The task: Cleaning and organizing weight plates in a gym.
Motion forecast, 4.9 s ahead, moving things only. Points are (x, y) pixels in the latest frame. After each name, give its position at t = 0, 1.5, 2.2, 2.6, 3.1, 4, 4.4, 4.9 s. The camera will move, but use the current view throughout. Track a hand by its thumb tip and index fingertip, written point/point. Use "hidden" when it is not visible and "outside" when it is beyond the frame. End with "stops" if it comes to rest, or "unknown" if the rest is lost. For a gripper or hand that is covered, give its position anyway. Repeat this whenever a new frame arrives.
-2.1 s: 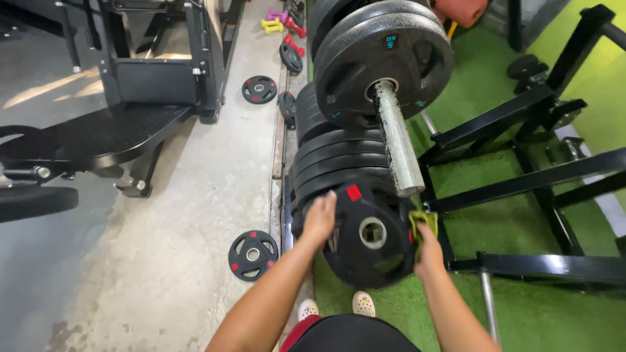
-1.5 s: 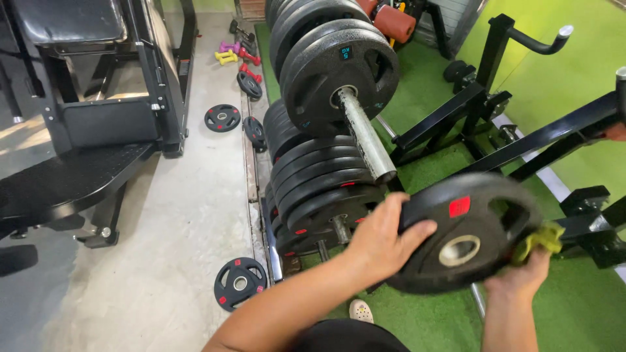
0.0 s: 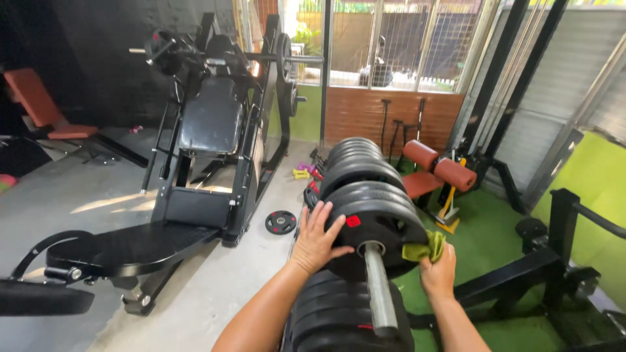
black weight plate with red labels: (372, 241) (363, 226) (369, 225) (368, 224) (320, 237) stops
olive green cloth: (424, 248) (378, 190) (420, 205) (405, 200) (343, 288) outside outside outside
left hand: (351, 252)/(343, 217) (332, 231)/(307, 212) (344, 214)/(324, 194) (336, 240)/(332, 249) (335, 280)/(323, 281) outside outside outside
right hand: (426, 255)/(437, 239) (351, 199)/(359, 181) (409, 215)/(424, 202) (405, 211)/(420, 194) (343, 281)/(335, 276) outside outside outside

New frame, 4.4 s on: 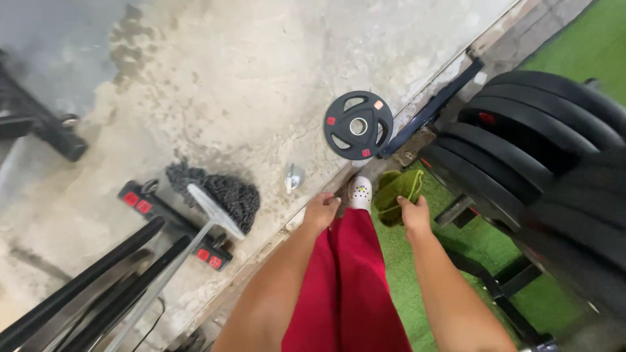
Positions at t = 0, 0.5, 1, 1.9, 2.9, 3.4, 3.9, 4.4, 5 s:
black weight plate with red labels: (358, 126) (358, 126) (342, 146) (419, 311) outside outside outside outside outside
olive green cloth: (398, 194) (399, 151) (384, 168) (451, 310) outside outside outside outside outside
left hand: (339, 200)/(331, 196) (325, 159)/(309, 148) (318, 161)/(307, 151) (342, 267)/(340, 248) outside outside outside outside outside
right hand: (400, 196)/(405, 193) (380, 159)/(405, 159) (368, 173)/(384, 166) (424, 312)/(450, 300) outside outside outside outside outside

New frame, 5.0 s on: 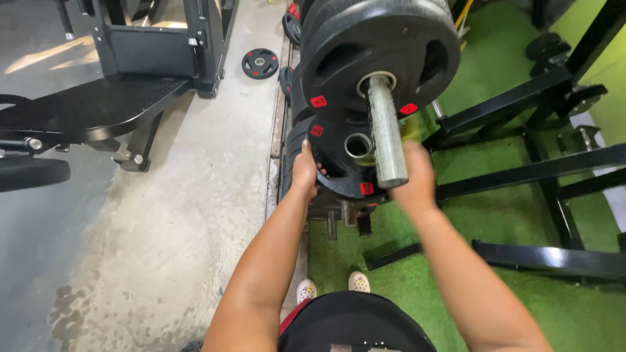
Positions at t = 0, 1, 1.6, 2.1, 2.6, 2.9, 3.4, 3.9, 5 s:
black weight plate with red labels: (358, 148) (354, 144) (355, 145) (354, 146) (348, 145) (345, 146) (337, 172) stops
olive green cloth: (411, 132) (368, 171) (339, 162) (337, 148) (355, 145) (344, 162) (342, 179) (322, 165) (359, 155)
left hand: (306, 141)/(321, 156) (302, 136)/(316, 155) (316, 159)/(313, 161) (309, 141)/(302, 144) (316, 161)/(310, 177) (315, 176)/(329, 180) (298, 188)/(314, 202) (298, 191)/(305, 199) (292, 184)/(298, 191)
right hand: (394, 165)/(397, 146) (382, 186)/(370, 169) (353, 195)/(341, 172) (345, 177)/(334, 160) (371, 160)/(368, 150) (370, 179)/(356, 166) (364, 203)/(347, 188) (312, 181)/(299, 166) (361, 167)/(362, 158)

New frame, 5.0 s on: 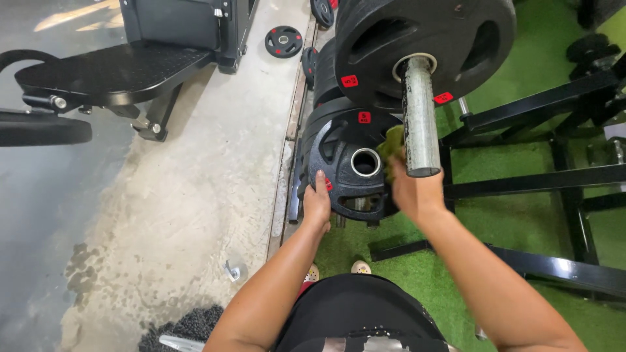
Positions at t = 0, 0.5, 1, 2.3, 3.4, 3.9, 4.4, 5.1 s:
black weight plate with red labels: (364, 164) (372, 168) (366, 167) (370, 162) (375, 212) (431, 271) (405, 209) (386, 173)
olive green cloth: (393, 149) (360, 152) (354, 189) (363, 204) (443, 193) (445, 226) (473, 179) (493, 138)
left hand: (318, 171)/(321, 179) (326, 178)/(332, 190) (299, 178)/(334, 179) (318, 173)/(340, 178) (308, 195)/(333, 191) (393, 242)/(395, 237) (354, 189)/(365, 191) (340, 147)/(341, 151)
right hand: (394, 161)/(395, 152) (339, 153)/(340, 147) (347, 212)/(334, 201) (376, 227)/(363, 215) (455, 195)/(437, 186) (462, 227)/(432, 214) (478, 185)/(464, 174) (484, 145)/(503, 138)

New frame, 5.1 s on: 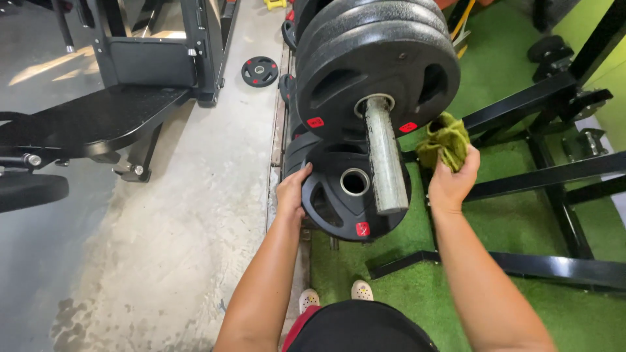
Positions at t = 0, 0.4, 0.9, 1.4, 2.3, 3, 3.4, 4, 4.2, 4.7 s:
black weight plate with red labels: (355, 186) (357, 181) (359, 171) (358, 175) (358, 181) (352, 181) (353, 179) (354, 200) stops
olive green cloth: (443, 143) (340, 180) (393, 194) (381, 182) (333, 168) (332, 190) (359, 213) (339, 150) (348, 149) (340, 156)
left hand: (309, 166)/(311, 170) (306, 161)/(311, 166) (312, 156)/(315, 161) (311, 162)/(316, 166) (306, 166)/(314, 175) (301, 165)/(322, 174) (303, 169)/(319, 174) (300, 194)/(315, 203) stops
right hand: (437, 150)/(452, 142) (332, 210)/(325, 185) (387, 232)/(377, 211) (396, 202)/(387, 189) (324, 196)/(317, 176) (329, 226)/(310, 206) (381, 243)/(364, 231) (327, 168)/(323, 150) (363, 173)/(356, 155) (349, 179)/(350, 168)

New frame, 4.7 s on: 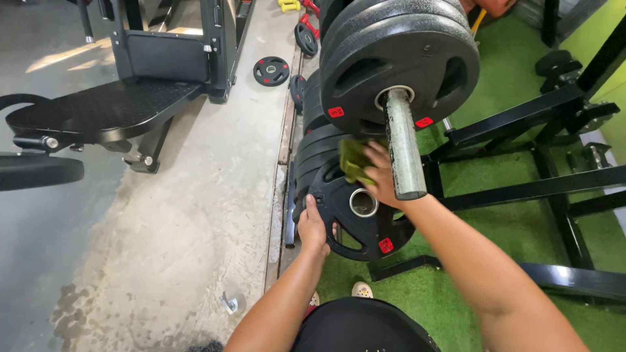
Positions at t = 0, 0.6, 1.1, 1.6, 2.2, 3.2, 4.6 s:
black weight plate with red labels: (363, 204) (370, 202) (365, 206) (366, 207) (374, 238) (500, 239) (472, 138)
olive green cloth: (356, 160) (343, 171) (381, 192) (377, 222) (414, 227) (534, 221) (470, 168)
left hand: (308, 195)/(325, 206) (311, 198)/(325, 194) (310, 194)/(324, 199) (306, 194)/(320, 192) (320, 212)/(329, 219) (416, 197)/(397, 193) (360, 136)/(313, 116)
right hand: (363, 184)/(365, 174) (321, 198)/(315, 181) (387, 209)/(383, 190) (384, 248)/(381, 245) (420, 209)/(408, 213) (574, 199)/(547, 176) (488, 152)/(477, 151)

